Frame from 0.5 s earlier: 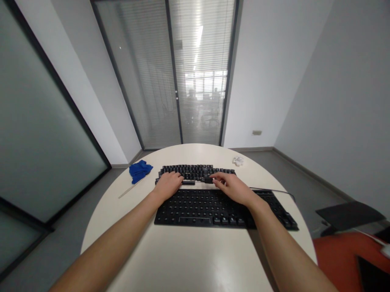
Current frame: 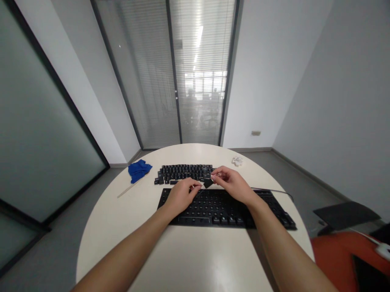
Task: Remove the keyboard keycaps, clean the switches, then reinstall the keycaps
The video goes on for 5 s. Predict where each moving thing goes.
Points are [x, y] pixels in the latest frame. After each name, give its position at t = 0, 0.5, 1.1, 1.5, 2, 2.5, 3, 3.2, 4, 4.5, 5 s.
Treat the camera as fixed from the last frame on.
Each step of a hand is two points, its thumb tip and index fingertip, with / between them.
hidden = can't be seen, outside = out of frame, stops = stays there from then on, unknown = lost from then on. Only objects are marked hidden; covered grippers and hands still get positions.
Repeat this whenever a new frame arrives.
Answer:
wire keycap puller with black handle: [208, 183] [211, 191] [199, 200] [198, 203] [196, 205] [202, 205] [207, 195] [208, 192] [208, 189] [217, 178] [219, 181]
black keyboard: [222, 208] [222, 208] [207, 212] stops
small black keycap: [216, 219] [216, 219] [199, 223] [200, 219] [197, 218] [198, 218] [199, 209] [198, 204] [199, 207] [198, 206] [196, 188]
small black keycap: [224, 219] [224, 219] [208, 224] hidden hidden hidden [207, 222] stops
small black keycap: [232, 220] [232, 220] [216, 225] hidden hidden hidden [216, 222] stops
small black keycap: [240, 220] [240, 220] [224, 226] hidden hidden hidden [224, 223] stops
left hand: [200, 187]/[202, 188] [208, 221]/[211, 196] [189, 233]/[199, 201] [189, 228]/[198, 199] [189, 230]/[196, 205] [191, 231]/[197, 202] [194, 223]/[198, 203] [196, 209]/[199, 203] [196, 212]/[200, 205] [195, 209]/[201, 205] [195, 190]/[197, 187]
right hand: [212, 177]/[211, 176] [210, 184]/[206, 185] [196, 199]/[193, 196] [196, 206]/[190, 200] [194, 212]/[191, 209] [198, 214]/[196, 216] [201, 205]/[201, 204] [200, 201]/[200, 200] [202, 197]/[202, 187] [210, 184]/[214, 177] [213, 178]/[215, 179]

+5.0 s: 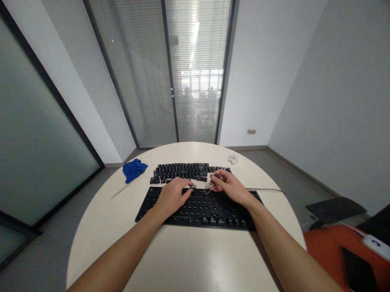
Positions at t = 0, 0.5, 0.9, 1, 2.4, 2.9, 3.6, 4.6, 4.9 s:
wire keycap puller with black handle: [216, 179] [217, 180] [216, 181] [215, 182] [209, 196] [211, 189] [209, 185] [209, 185] [210, 182]
small black keycap: [205, 221] [205, 221] [205, 221] [205, 221] [206, 217] [203, 199] [202, 200] stops
left hand: [191, 189]/[194, 186] [195, 182]/[196, 180] [193, 183]/[195, 180] [193, 183]/[195, 178] [194, 205]/[200, 198] [199, 201]/[202, 200] [199, 200]/[203, 197] [201, 207]/[202, 202] [199, 206]/[201, 195]
right hand: [210, 177]/[212, 178] [210, 179]/[212, 181] [208, 182]/[210, 183] [208, 183]/[210, 184] [203, 209]/[204, 206] [204, 198]/[203, 195] [204, 192]/[205, 183] [204, 190]/[206, 181] [205, 186]/[208, 179]

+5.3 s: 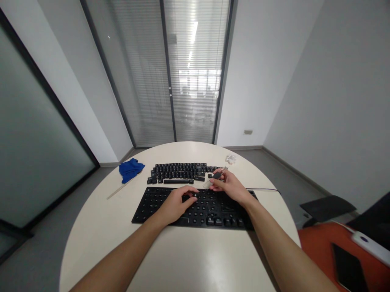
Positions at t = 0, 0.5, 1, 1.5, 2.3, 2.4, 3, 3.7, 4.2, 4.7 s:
small black keycap: [195, 195] [198, 180] [198, 181] [199, 180] hidden hidden hidden [207, 184] [202, 185] [200, 181]
left hand: [196, 197]/[199, 193] [198, 183]/[199, 179] [198, 183]/[199, 180] [200, 183]/[202, 180] [203, 180]/[204, 181] [202, 181]/[203, 181] [201, 185]/[204, 186] [205, 185]/[210, 184] [203, 181]/[205, 183] [201, 182]/[203, 182]
right hand: [209, 180]/[213, 174] [213, 175]/[215, 173] [215, 176]/[216, 175] [215, 175]/[217, 175] [215, 174]/[217, 175] [215, 175]/[216, 176] stops

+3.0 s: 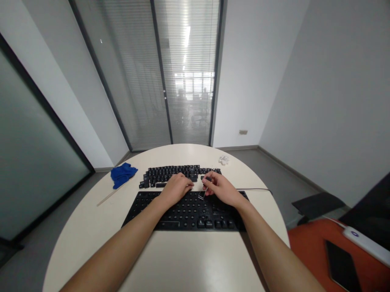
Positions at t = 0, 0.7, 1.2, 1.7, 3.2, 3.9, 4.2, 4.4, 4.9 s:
wire keycap puller with black handle: [208, 182] [209, 182] [209, 182] [210, 182] [210, 181] [197, 211] [193, 210] [193, 207] [197, 189]
small black keycap: hidden [197, 186] [192, 187] [191, 183] [190, 183] stops
small black keycap: [201, 223] [201, 223] [201, 223] [201, 223] [201, 223] [198, 225] [194, 226] [194, 225] [192, 197]
left hand: [191, 187]/[194, 188] [195, 187]/[200, 186] [193, 183]/[195, 185] [191, 185]/[193, 184] [190, 183]/[193, 182] [188, 210]/[195, 196] [183, 212]/[189, 197] [183, 213]/[189, 197] [185, 205]/[189, 198]
right hand: [202, 180]/[203, 181] [202, 180]/[203, 181] [202, 179]/[204, 181] [203, 180]/[204, 181] [203, 180]/[204, 182] [192, 224]/[194, 219] [188, 223]/[188, 221] [187, 220]/[189, 219] [189, 195]/[190, 196]

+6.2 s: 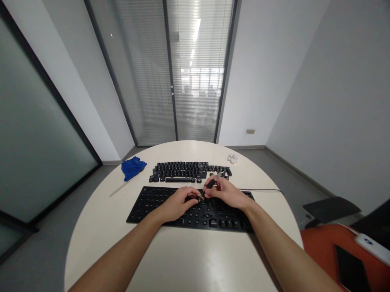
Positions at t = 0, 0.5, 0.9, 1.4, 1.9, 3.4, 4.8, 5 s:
wire keycap puller with black handle: [211, 184] [221, 175] [223, 176] [232, 170] [230, 171] [205, 204] [206, 205] [209, 198]
black keyboard: [197, 209] [197, 209] [197, 209] [197, 209] [197, 209] [190, 208] stops
small black keycap: [200, 200] [198, 199] [199, 194] [208, 180] [207, 180] [203, 180] stops
small black keycap: [213, 223] [213, 223] [213, 223] [213, 223] [213, 223] [205, 222] [206, 222] [206, 217]
left hand: [198, 200]/[203, 199] [197, 202]/[201, 199] [198, 197]/[201, 194] [209, 181]/[210, 179] [207, 181]/[208, 180] [196, 205]/[201, 192] stops
right hand: [205, 192]/[207, 186] [213, 181]/[217, 176] [217, 181]/[220, 175] [224, 168]/[226, 171] [224, 170]/[225, 172] [201, 215]/[201, 214] [200, 218]/[200, 214] [203, 210]/[203, 208]

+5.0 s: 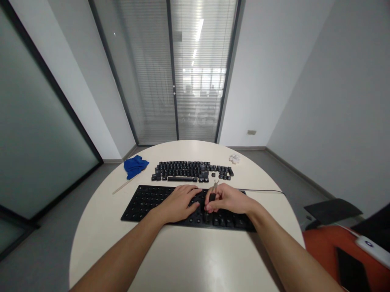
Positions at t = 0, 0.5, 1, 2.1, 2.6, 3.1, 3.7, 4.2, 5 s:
wire keycap puller with black handle: [212, 198] [215, 187] [213, 187] [212, 186] [214, 182] [217, 176] [215, 188] [223, 177] [218, 178]
small black keycap: [208, 217] [205, 197] [204, 196] [204, 201] [203, 194] [200, 190] [200, 189] [214, 177] [214, 180]
left hand: [199, 204]/[204, 192] [201, 200]/[205, 194] [201, 197]/[204, 196] [202, 203]/[204, 198] [200, 197]/[205, 194] [200, 192]/[200, 190] [200, 190]/[199, 187] [201, 200]/[203, 190] [201, 202]/[205, 193]
right hand: [206, 209]/[206, 207] [207, 193]/[207, 193] [206, 194]/[206, 188] [207, 192]/[209, 182] [206, 188]/[211, 183] [211, 180]/[212, 172] [204, 191]/[200, 185] [216, 178]/[215, 175] [215, 182]/[214, 180]

